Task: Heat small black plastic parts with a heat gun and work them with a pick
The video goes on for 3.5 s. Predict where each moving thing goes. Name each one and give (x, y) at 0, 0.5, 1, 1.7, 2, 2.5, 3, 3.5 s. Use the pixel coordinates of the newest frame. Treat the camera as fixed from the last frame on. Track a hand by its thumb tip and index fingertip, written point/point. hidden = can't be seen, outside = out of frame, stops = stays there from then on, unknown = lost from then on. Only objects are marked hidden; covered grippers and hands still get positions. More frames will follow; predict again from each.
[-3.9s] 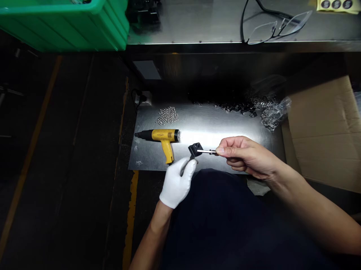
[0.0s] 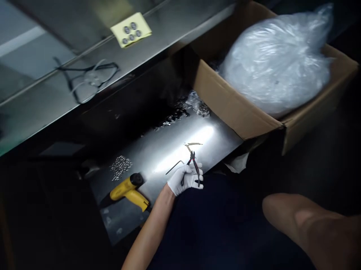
red and black pliers: (193, 162) (155, 189) (152, 188) (144, 192) (145, 186) (142, 194) (144, 200) (146, 199)
small black plastic part: hidden hidden hidden (186, 118) (174, 144) (139, 182) (145, 190) (146, 188)
left hand: (192, 171)/(202, 168) (160, 197)/(164, 184) (160, 197)/(163, 183) (155, 196)/(155, 184) (155, 195)/(154, 181) (146, 207)/(130, 192) (144, 211)/(130, 197) (145, 209)/(136, 198)

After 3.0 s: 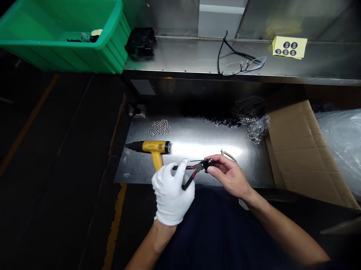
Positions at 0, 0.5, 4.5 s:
yellow heat gun: (153, 148) (153, 148) (228, 133)
red and black pliers: (194, 170) (193, 170) (116, 222)
small black plastic part: (206, 164) (205, 163) (118, 194)
left hand: (188, 178)/(187, 160) (187, 177)/(187, 163) (99, 221)/(124, 251)
right hand: (207, 170)/(206, 161) (207, 168)/(205, 163) (227, 167)/(229, 160)

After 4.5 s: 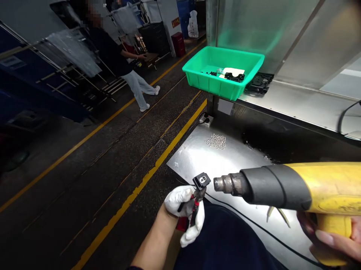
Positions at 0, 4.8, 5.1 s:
yellow heat gun: (322, 191) hidden (319, 199)
red and black pliers: (196, 200) (204, 204) (204, 204)
small black plastic part: (202, 181) (211, 185) (212, 184)
left hand: (191, 192)/(194, 226) (195, 194)/(205, 229) (195, 194)/(206, 229)

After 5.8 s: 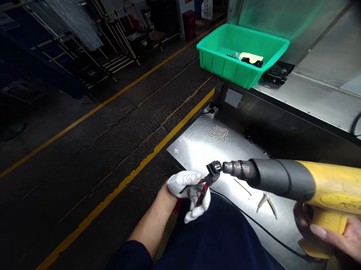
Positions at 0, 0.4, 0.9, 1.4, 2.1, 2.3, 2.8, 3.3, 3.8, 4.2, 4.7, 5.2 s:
yellow heat gun: (327, 187) (327, 188) (326, 187) (323, 188) (322, 188) (321, 187) (321, 187) (321, 187) (320, 187) (321, 186) (328, 196) (319, 190)
red and black pliers: (205, 185) (206, 185) (208, 181) (208, 180) (208, 180) (208, 180) (208, 180) (208, 180) (208, 180) (210, 176) (199, 158) (195, 159)
small black plastic part: (214, 168) (214, 167) (215, 164) (214, 163) (214, 163) (214, 163) (214, 163) (214, 162) (214, 162) (214, 157) (211, 156) (206, 159)
left hand: (198, 176)/(205, 208) (199, 175)/(207, 207) (202, 174)/(209, 205) (203, 173)/(210, 203) (203, 173)/(210, 203) (203, 172)/(210, 203) (203, 172)/(211, 203) (204, 173)/(211, 203) (204, 172)/(211, 203) (206, 168)/(216, 193) (204, 158)/(199, 152) (203, 158)/(197, 152)
right hand: (310, 223)/(306, 217) (310, 223)/(306, 217) (310, 221)/(307, 218) (307, 216)/(305, 216) (305, 216)/(303, 215) (304, 215)/(302, 214) (305, 217)/(302, 213) (305, 214)/(302, 212) (307, 216)/(304, 214) (307, 214)/(303, 209) (311, 225)/(299, 214) (307, 223)/(299, 221)

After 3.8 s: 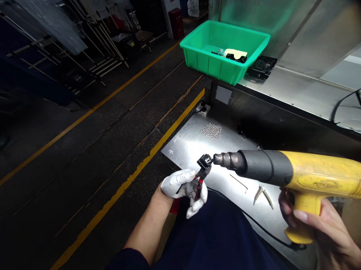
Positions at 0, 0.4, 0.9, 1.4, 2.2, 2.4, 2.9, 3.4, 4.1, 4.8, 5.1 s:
yellow heat gun: (305, 176) (305, 175) (313, 184) (305, 179) stops
red and black pliers: (200, 179) (201, 175) (190, 158) stops
small black plastic part: (205, 161) (204, 156) (202, 155) (198, 158) (197, 159) (198, 159) stops
left hand: (194, 172)/(203, 202) (196, 168)/(209, 192) (196, 158)/(190, 152) stops
right hand: (294, 205)/(292, 203) (294, 203)/(291, 199) (299, 213)/(289, 203) (294, 212)/(288, 211) (291, 212)/(284, 209) (291, 212)/(285, 211) (292, 212)/(284, 210) (292, 212)/(286, 212) (290, 210)/(288, 212) (288, 210)/(295, 209) (289, 208)/(293, 209)

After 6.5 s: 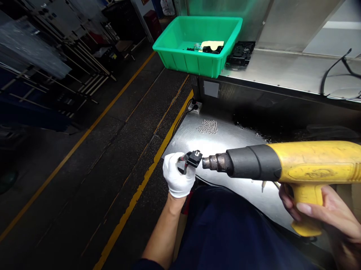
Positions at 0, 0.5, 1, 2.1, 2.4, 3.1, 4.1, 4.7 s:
yellow heat gun: (301, 164) (301, 164) (302, 164) (194, 145) stops
red and black pliers: (183, 163) (182, 163) (182, 164) (152, 175) (151, 171) (188, 171) (214, 187) (215, 188)
thin L-shaped metal pick: hidden hidden hidden (226, 171) (226, 171) (237, 167) hidden outside
small black plastic part: (195, 158) (194, 159) (194, 160) (149, 178) (148, 174) (183, 162) (227, 186) (229, 192)
left hand: (191, 161)/(183, 155) (191, 161)/(183, 157) (192, 163)/(183, 157) (150, 178)/(160, 173) (149, 175)/(160, 171) (184, 171)/(193, 174) (226, 190)/(229, 190) (225, 195)/(227, 192)
right hand: (295, 198)/(293, 200) (296, 199)/(292, 201) (295, 199)/(291, 200) (192, 155)/(192, 155) (193, 155)/(195, 155) (239, 172)/(242, 168) (301, 205)/(297, 210) (290, 209)/(287, 211)

